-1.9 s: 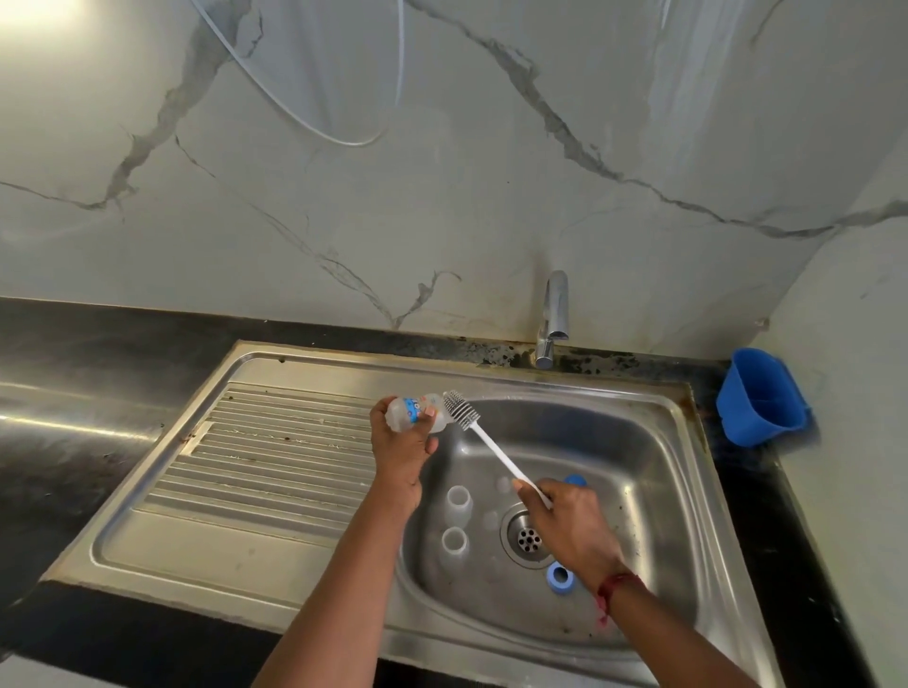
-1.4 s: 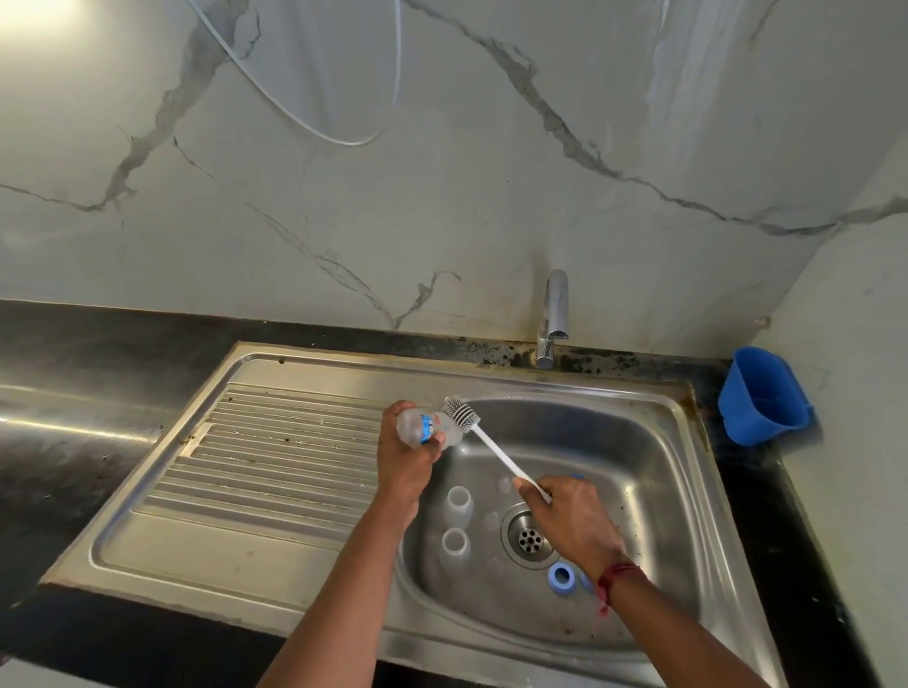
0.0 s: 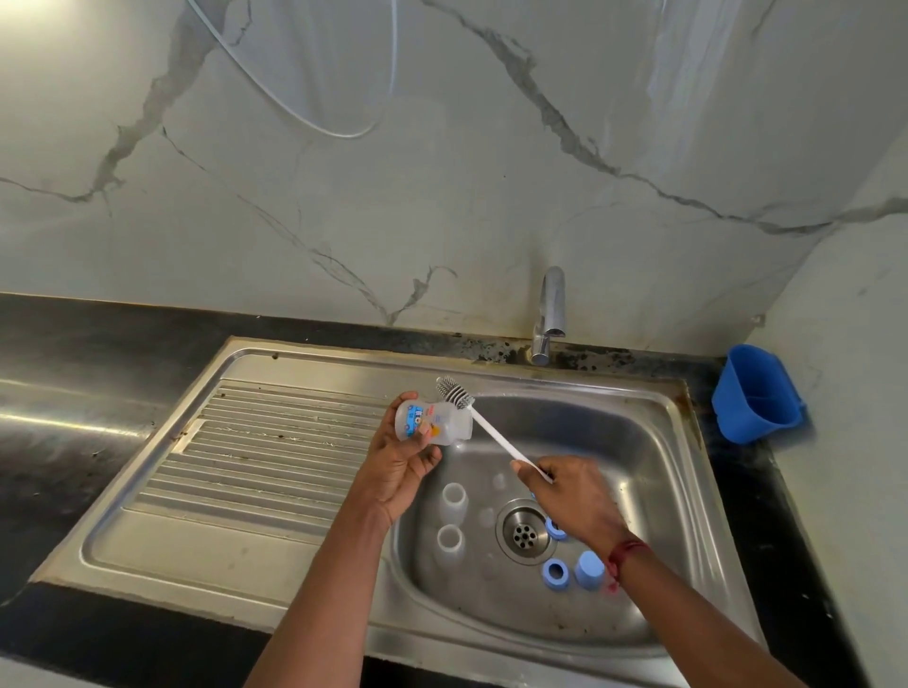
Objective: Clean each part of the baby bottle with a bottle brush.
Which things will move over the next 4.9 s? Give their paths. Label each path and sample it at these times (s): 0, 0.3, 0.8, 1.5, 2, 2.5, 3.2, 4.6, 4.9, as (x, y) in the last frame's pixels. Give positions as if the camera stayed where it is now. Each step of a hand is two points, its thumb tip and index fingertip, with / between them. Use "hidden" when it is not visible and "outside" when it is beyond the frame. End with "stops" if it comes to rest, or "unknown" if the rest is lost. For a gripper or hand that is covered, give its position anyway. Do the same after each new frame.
white bottle brush: (515, 454) (513, 453) (504, 452) (500, 466) (502, 466) (497, 449) (518, 449) (502, 463) (502, 453)
clear baby bottle with colorful print: (433, 423) (425, 410) (429, 407) (407, 399) (401, 404) (420, 419) (457, 424) (407, 409) (433, 422)
left hand: (439, 433)/(426, 396) (429, 416)/(415, 388) (438, 410)/(417, 389) (415, 399)/(391, 383) (404, 395)/(393, 395) (427, 409)/(418, 411) (462, 426)/(446, 399) (434, 432)/(396, 387) (455, 442)/(419, 393)
right hand: (518, 459)/(554, 498) (515, 460)/(554, 496) (506, 459)/(540, 496) (504, 472)/(537, 507) (507, 473)/(536, 508) (496, 453)/(516, 488) (521, 460)/(550, 502) (508, 472)/(545, 503) (505, 461)/(536, 495)

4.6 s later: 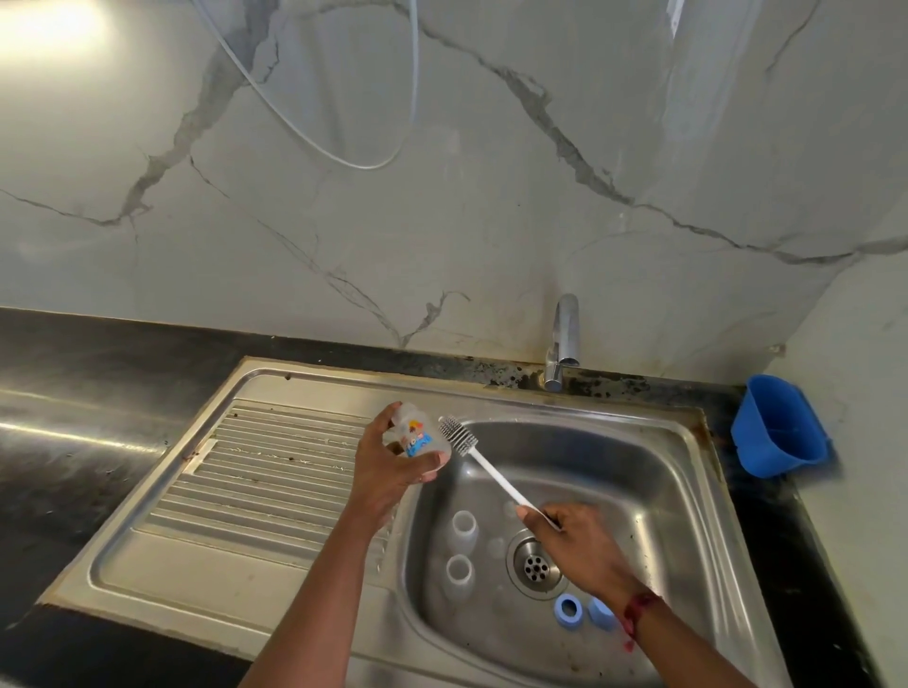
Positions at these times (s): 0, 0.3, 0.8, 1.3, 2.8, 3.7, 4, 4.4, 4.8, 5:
white bottle brush: (515, 495) (515, 484) (521, 490) (522, 501) (521, 500) (518, 510) (509, 500) (509, 511) (496, 504) (509, 506)
clear baby bottle with colorful print: (418, 436) (444, 449) (456, 449) (457, 448) (457, 434) (446, 415) (465, 427) (453, 419) (452, 421) (434, 414)
left hand: (445, 460)/(409, 413) (467, 471)/(431, 420) (479, 482)/(446, 417) (479, 480)/(444, 418) (484, 455)/(452, 415) (465, 429)/(439, 401) (481, 442)/(458, 413) (468, 428)/(443, 407) (466, 429)/(437, 410) (450, 426)/(421, 404)
right hand: (521, 504)/(560, 539) (518, 493)/(550, 530) (526, 499)/(558, 537) (528, 509)/(562, 549) (526, 504)/(567, 538) (527, 517)/(566, 554) (515, 508)/(552, 543) (513, 519)/(552, 556) (505, 512)/(541, 548) (520, 512)/(556, 549)

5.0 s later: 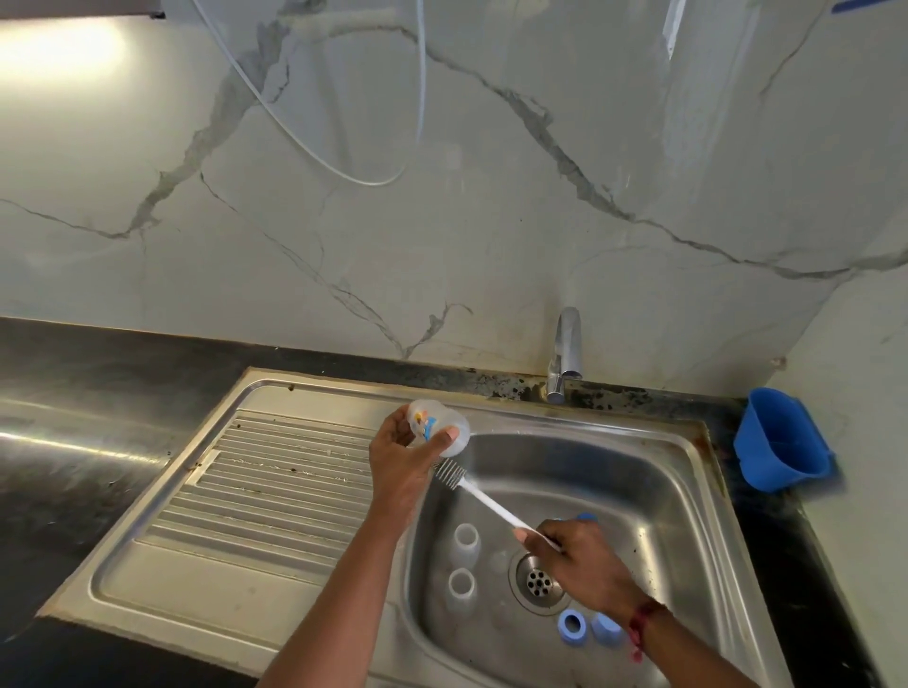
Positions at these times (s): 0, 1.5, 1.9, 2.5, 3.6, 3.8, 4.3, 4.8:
white bottle brush: (512, 519) (523, 486) (533, 492) (534, 494) (546, 502) (544, 491) stops
clear baby bottle with colorful print: (437, 426) (443, 473) (442, 471) (449, 462) (447, 482) (457, 475) (481, 482) (482, 501)
left hand: (453, 438)/(425, 416) (466, 502)/(431, 452) (470, 496)/(424, 441) (475, 492)/(432, 441) (462, 492)/(435, 463) (447, 462)/(457, 458) (487, 496)/(482, 467) (475, 509)/(482, 482)
right hand: (523, 525)/(559, 563) (523, 489)/(560, 516) (535, 497)/(575, 526) (537, 500)/(575, 537) (547, 509)/(572, 552) (541, 497)/(564, 538) (538, 494)/(560, 522) (544, 500)/(563, 527)

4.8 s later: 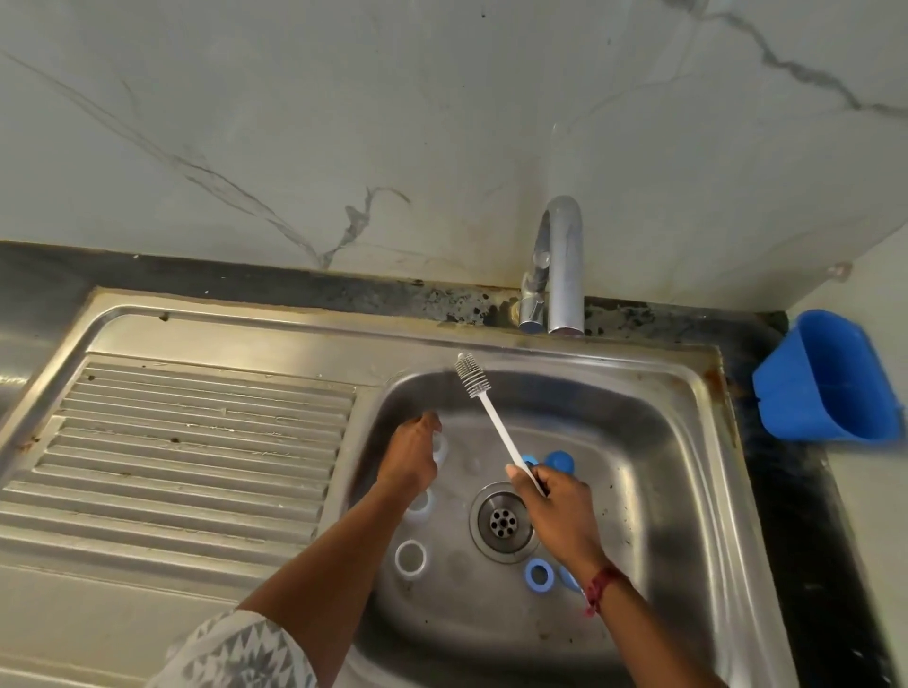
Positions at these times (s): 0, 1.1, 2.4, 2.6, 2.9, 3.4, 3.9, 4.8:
white bottle brush: (516, 458) (542, 472) (530, 539) (527, 542) (507, 538) (479, 534) (462, 545) (466, 546)
clear bottle nipple: (475, 464) hidden (406, 446) (401, 447) (393, 447) (368, 435) (370, 445) (357, 443)
left hand: (428, 462)/(436, 428) (481, 465)/(483, 462) (417, 440)/(413, 446) (406, 434)/(408, 452) (400, 442)/(415, 445) (385, 426)/(391, 429) (351, 408)/(380, 433) (337, 403)/(365, 422)
right hand: (513, 468)/(537, 505) (533, 477)/(557, 514) (545, 569)/(561, 566) (541, 562)/(562, 553) (513, 561)/(543, 588) (481, 536)/(520, 581) (478, 543)/(510, 611) (481, 555)/(495, 611)

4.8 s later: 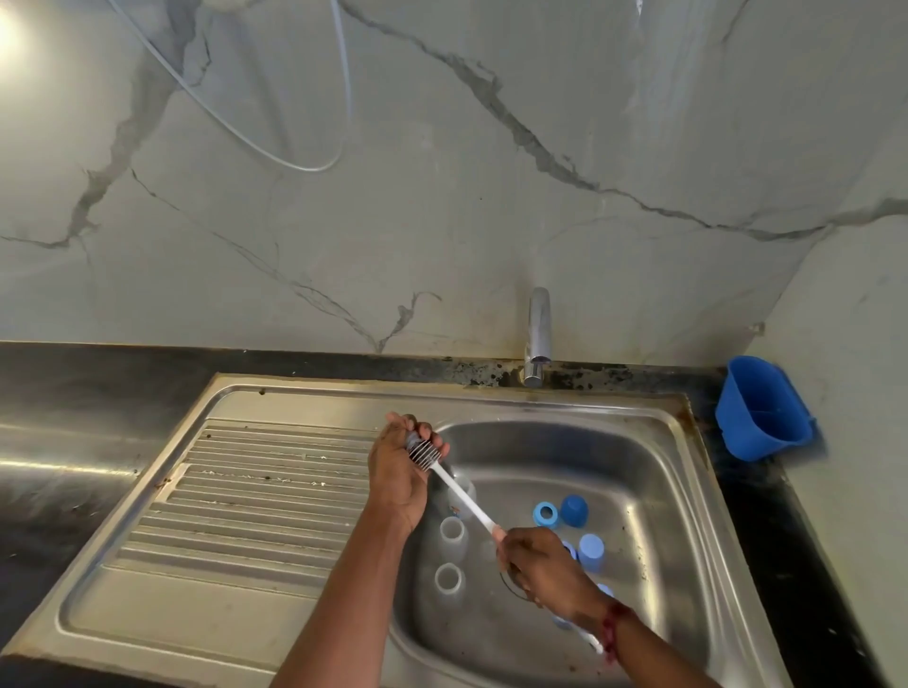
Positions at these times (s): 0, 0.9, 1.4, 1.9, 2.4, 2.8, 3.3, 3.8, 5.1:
white bottle brush: (488, 525) (495, 528) (525, 505) (558, 488) (557, 493) (564, 494) (564, 491) (573, 496) (526, 517)
clear bottle nipple: (411, 441) (407, 440) (409, 457) (487, 491) hidden hidden hidden (504, 509) (504, 509)
bright blue bottle collar ring: (545, 514) (545, 514) (545, 514) (545, 514) (545, 514) (545, 514) (545, 514) (555, 510) (424, 473)
left hand: (400, 412)/(417, 425) (390, 409)/(411, 427) (399, 436)/(415, 450) (502, 486)/(502, 488) (506, 521)/(502, 503) (505, 522)/(502, 504) (534, 511)/(539, 496) (549, 515)/(549, 503) (419, 461)/(428, 472)
right hand: (500, 535)/(512, 570) (506, 526)/(512, 572) (537, 520)/(539, 551) (562, 501)/(562, 531) (558, 500)/(563, 530) (565, 503)/(571, 533) (565, 497)/(571, 527) (574, 505)/(580, 531) (533, 525)/(547, 538)

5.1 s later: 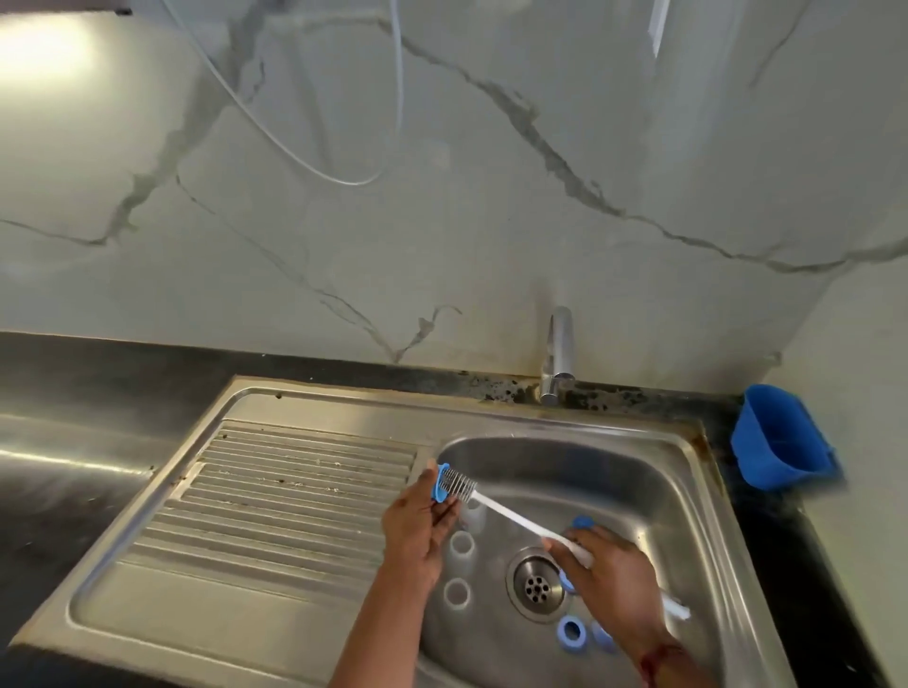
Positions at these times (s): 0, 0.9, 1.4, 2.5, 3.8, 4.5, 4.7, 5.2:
white bottle brush: (542, 532) (527, 534) (531, 514) (519, 534) (542, 526) (541, 516) (536, 514) (532, 514)
bright blue bottle collar ring: (441, 482) (431, 476) (429, 460) (423, 471) (439, 498) (454, 469) (445, 455) (442, 448)
left hand: (438, 470)/(445, 482) (426, 468)/(432, 468) (425, 462)/(428, 448) (415, 470)/(415, 468) (423, 496)/(430, 500) (445, 467)/(459, 462) (451, 463)/(455, 459) (442, 454)/(453, 452)
right hand: (550, 541)/(562, 555) (537, 536)/(556, 560) (534, 521)/(578, 562) (525, 542)/(563, 583) (553, 534)/(599, 577) (552, 526)/(599, 571) (547, 521)/(594, 564) (543, 518)/(588, 565)

